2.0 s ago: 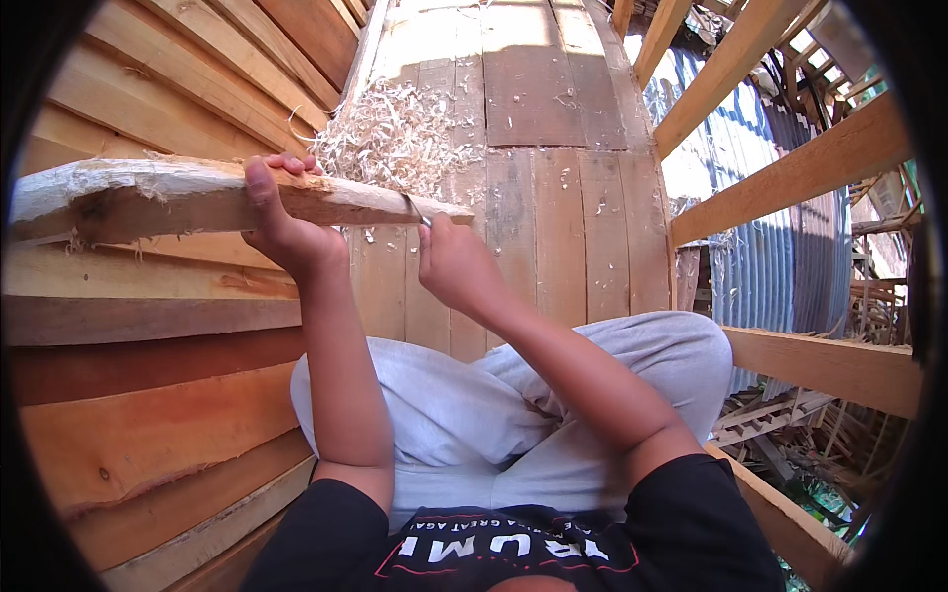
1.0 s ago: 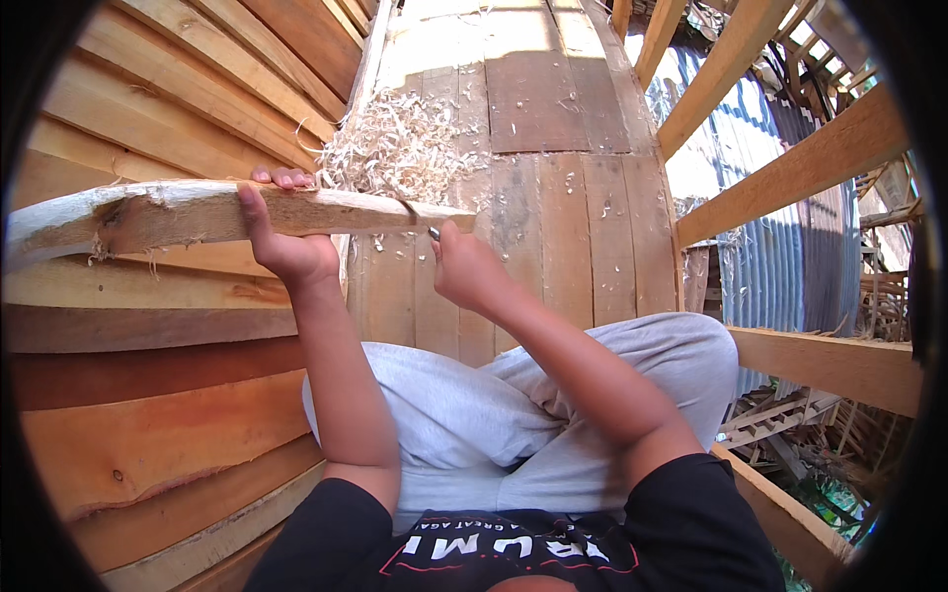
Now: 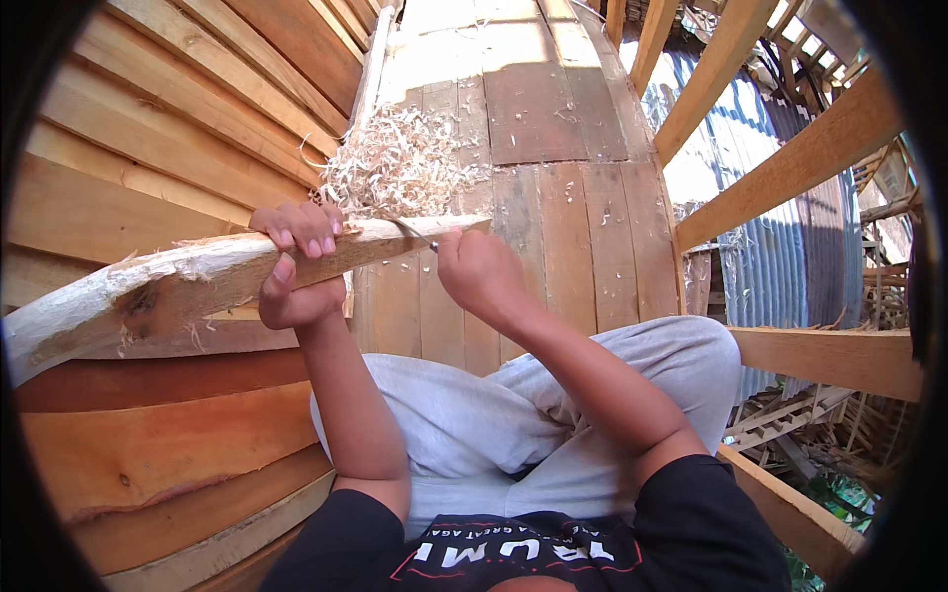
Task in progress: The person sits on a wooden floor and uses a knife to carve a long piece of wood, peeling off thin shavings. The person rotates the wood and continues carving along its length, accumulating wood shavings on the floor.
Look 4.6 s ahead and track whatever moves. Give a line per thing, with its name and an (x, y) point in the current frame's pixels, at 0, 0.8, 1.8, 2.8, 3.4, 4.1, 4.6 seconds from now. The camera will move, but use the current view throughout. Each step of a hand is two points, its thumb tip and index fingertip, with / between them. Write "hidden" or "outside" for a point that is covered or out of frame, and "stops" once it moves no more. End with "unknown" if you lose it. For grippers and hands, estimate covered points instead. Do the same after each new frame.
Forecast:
long tapered piece of wood: (237, 272) (243, 249) (240, 287) (230, 275) (192, 292) (166, 178) (194, 97)
carving knife: (413, 234) (432, 217) (442, 231) (479, 217) (446, 211) (478, 218) (490, 223)
left hand: (281, 271)/(279, 234) (310, 241)/(298, 192) (323, 292)/(319, 245) (306, 290)/(314, 241) (325, 303)/(336, 251) (377, 254)/(377, 201) (360, 182)/(364, 135)
right hand: (455, 228)/(460, 264) (470, 219)/(470, 247) (468, 229)/(474, 251) (499, 227)/(506, 249) (480, 228)/(479, 241) (497, 239)/(500, 262) (506, 225)/(503, 258)

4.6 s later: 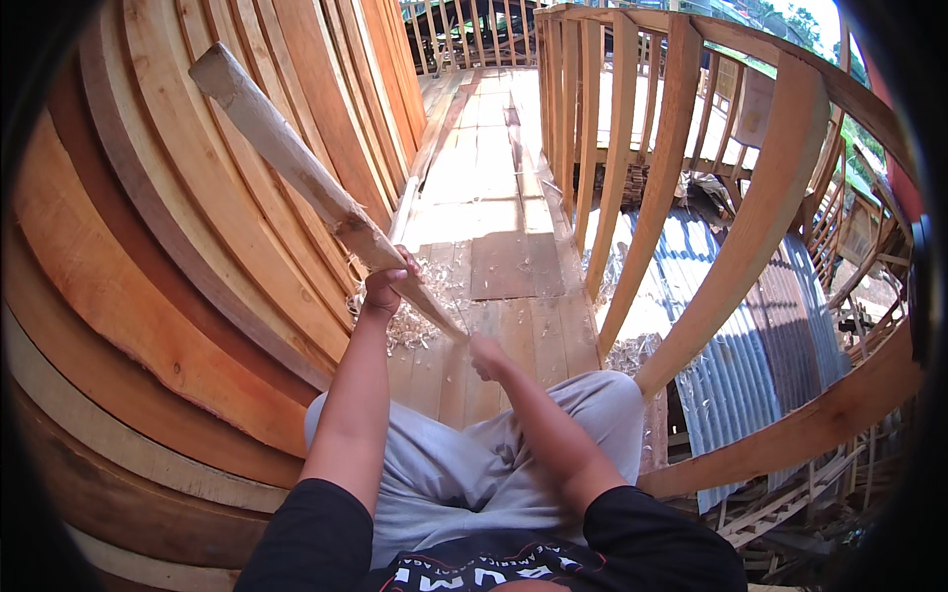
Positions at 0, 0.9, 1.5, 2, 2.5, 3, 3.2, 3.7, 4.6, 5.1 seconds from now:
long tapered piece of wood: (329, 201) (325, 260) (339, 271) (341, 274) (340, 270) (335, 279) (336, 278) (341, 276) (352, 273) (336, 277)
carving knife: (465, 329) (449, 328) (464, 334) (463, 336) (438, 324) (431, 321) (449, 334) (425, 320) (443, 317) (438, 321)
left hand: (399, 274)/(404, 253) (388, 269)/(385, 268) (375, 273)/(375, 273) (373, 270)/(372, 271) (373, 273)/(361, 253) (358, 280)/(351, 271) (358, 275)/(352, 271) (363, 262)/(357, 267) (373, 268)/(374, 265) (355, 267)/(358, 270)
right hand: (475, 331)/(472, 352) (454, 332)/(456, 353) (466, 339)/(472, 359) (467, 338)/(469, 361) (448, 327)/(455, 350) (441, 332)/(446, 353) (456, 339)/(461, 361) (440, 324)/(446, 347) (451, 327)/(452, 348) (447, 331)/(450, 350)

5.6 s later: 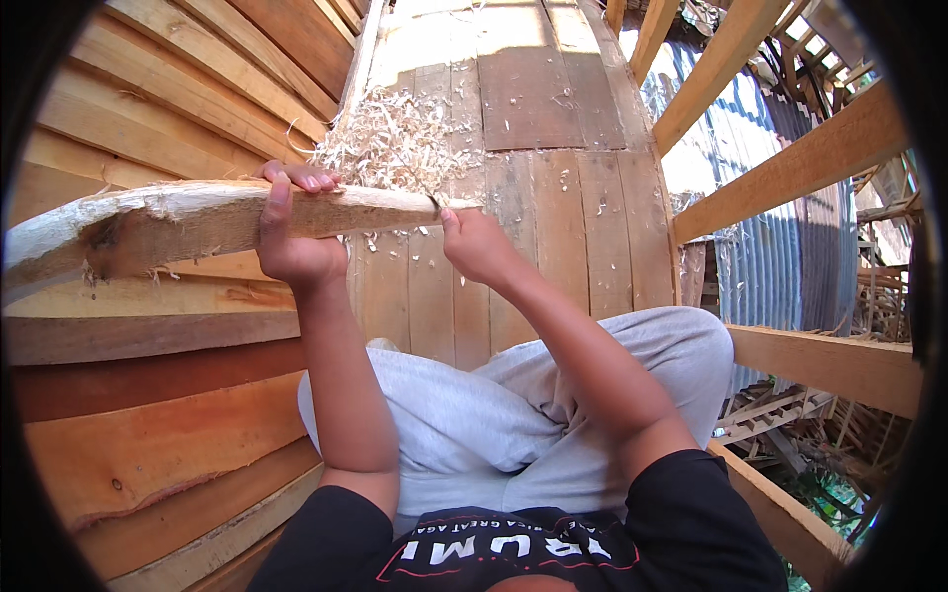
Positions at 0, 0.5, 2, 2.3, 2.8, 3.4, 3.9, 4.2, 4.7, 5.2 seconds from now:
long tapered piece of wood: (230, 216) (240, 228) (233, 227) (230, 233) (236, 225) (214, 220) (178, 266) (170, 293) (173, 280) (175, 281)
carving knife: (434, 201) (406, 201) (417, 199) (417, 205) (441, 206) (491, 216) (509, 206) (474, 277) (511, 215) (532, 235)
left hand: (276, 188)/(284, 180) (288, 201)/(295, 188) (288, 203)/(289, 187) (282, 198)/(286, 189) (290, 203)/(296, 186) (288, 208)/(292, 187) (234, 233)/(231, 212) (190, 260)/(194, 237) (190, 252)/(197, 231) (193, 252)/(201, 233)
right hand: (445, 213)/(452, 238) (430, 216)/(443, 240) (451, 216)/(459, 238) (450, 219)/(459, 241) (452, 216)/(463, 238) (493, 227)/(499, 246) (531, 219)/(540, 218) (502, 257)/(501, 248) (536, 222)/(532, 209) (558, 221)/(553, 209)

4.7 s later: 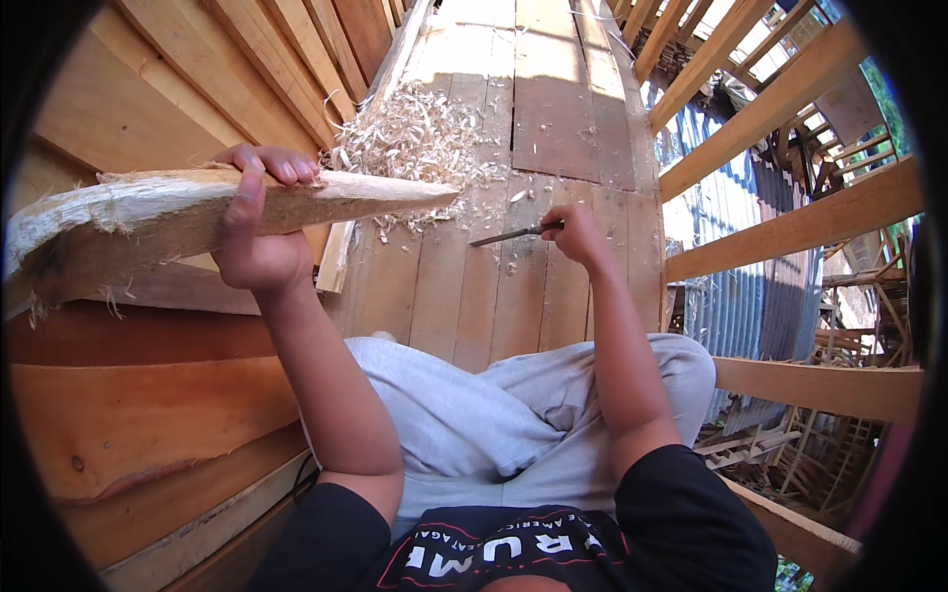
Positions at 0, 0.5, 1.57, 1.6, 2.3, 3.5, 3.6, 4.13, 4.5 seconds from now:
long tapered piece of wood: (210, 212) (207, 216) (222, 202) (226, 199) (308, 106) (284, 164) (300, 158) stops
carving knife: (521, 232) (538, 254) (526, 204) (532, 201) (495, 211) (437, 209) (451, 196) (479, 217) (472, 220)
left hand: (246, 183)/(255, 163) (245, 185)/(255, 167) (280, 185)/(285, 160) (284, 185)/(290, 160) (390, 140)/(354, 79) (346, 143)/(324, 136) (356, 137)/(336, 131) (366, 147)/(349, 136) (355, 157)/(336, 136)
right hand: (544, 243)/(542, 229) (565, 244)/(561, 233) (526, 225)/(530, 224) (529, 221)/(533, 220) (500, 233)/(494, 243) (456, 226)/(457, 252) (467, 222)/(465, 247) (484, 236)/(484, 257) (485, 238)/(486, 259)

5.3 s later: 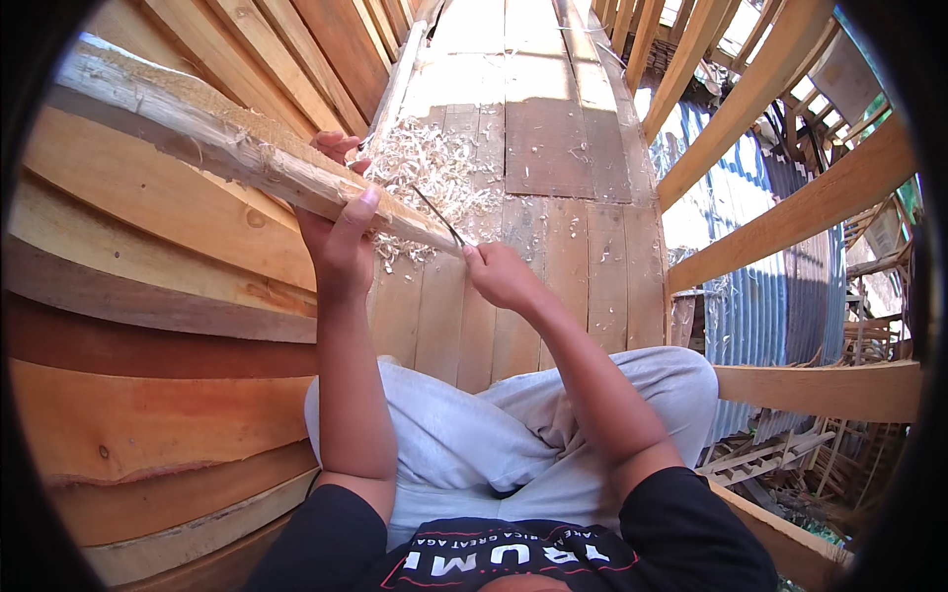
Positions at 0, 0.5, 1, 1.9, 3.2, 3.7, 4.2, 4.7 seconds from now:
long tapered piece of wood: (274, 160) (244, 205) (246, 206) (266, 218) (270, 228) (282, 210) (290, 214) (291, 212)
carving knife: (449, 228) (425, 234) (417, 233) (459, 232) (442, 230) (469, 236) (501, 260) (500, 258)
left hand: (371, 190)/(319, 136) (345, 195)/(324, 184) (338, 207)/(317, 189) (348, 242)/(350, 199) (329, 250)/(335, 207) (330, 234)/(337, 193) (335, 235)/(341, 192) (341, 233)/(349, 192)
right hand: (468, 249)/(476, 271) (449, 254)/(463, 273) (441, 259)/(450, 279) (483, 258)/(498, 279) (472, 258)/(483, 274) (488, 261)/(499, 283) (500, 269)/(510, 290) (509, 288)/(513, 297)

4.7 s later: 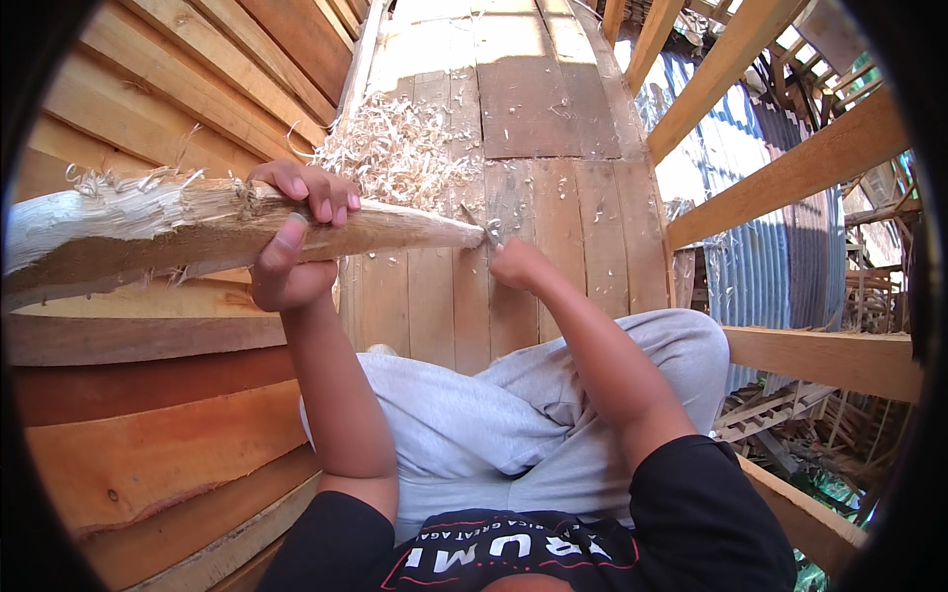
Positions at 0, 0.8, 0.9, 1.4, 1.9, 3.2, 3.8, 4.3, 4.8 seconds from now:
long tapered piece of wood: (234, 225) (221, 222) (226, 212) (222, 208) (215, 214) (227, 225) (227, 205) (230, 209) (222, 215)
carving knife: (483, 229) (429, 226) (426, 210) (455, 220) (420, 206) (428, 219) (464, 216) (445, 208) (431, 217)
left hand: (289, 237)/(293, 189) (270, 207)/(261, 182) (270, 193)/(259, 178) (274, 192)/(264, 173) (276, 200)/(263, 180) (270, 226)/(263, 190) (275, 185)/(263, 170) (270, 180)/(259, 168) (258, 188)/(247, 176)
right hand: (495, 260)/(501, 268) (440, 235)/(457, 255) (450, 237)/(460, 257) (460, 233)/(469, 250) (438, 231)/(449, 253) (449, 233)/(460, 253) (472, 234)/(482, 260) (456, 228)/(466, 250) (440, 232)/(452, 248)

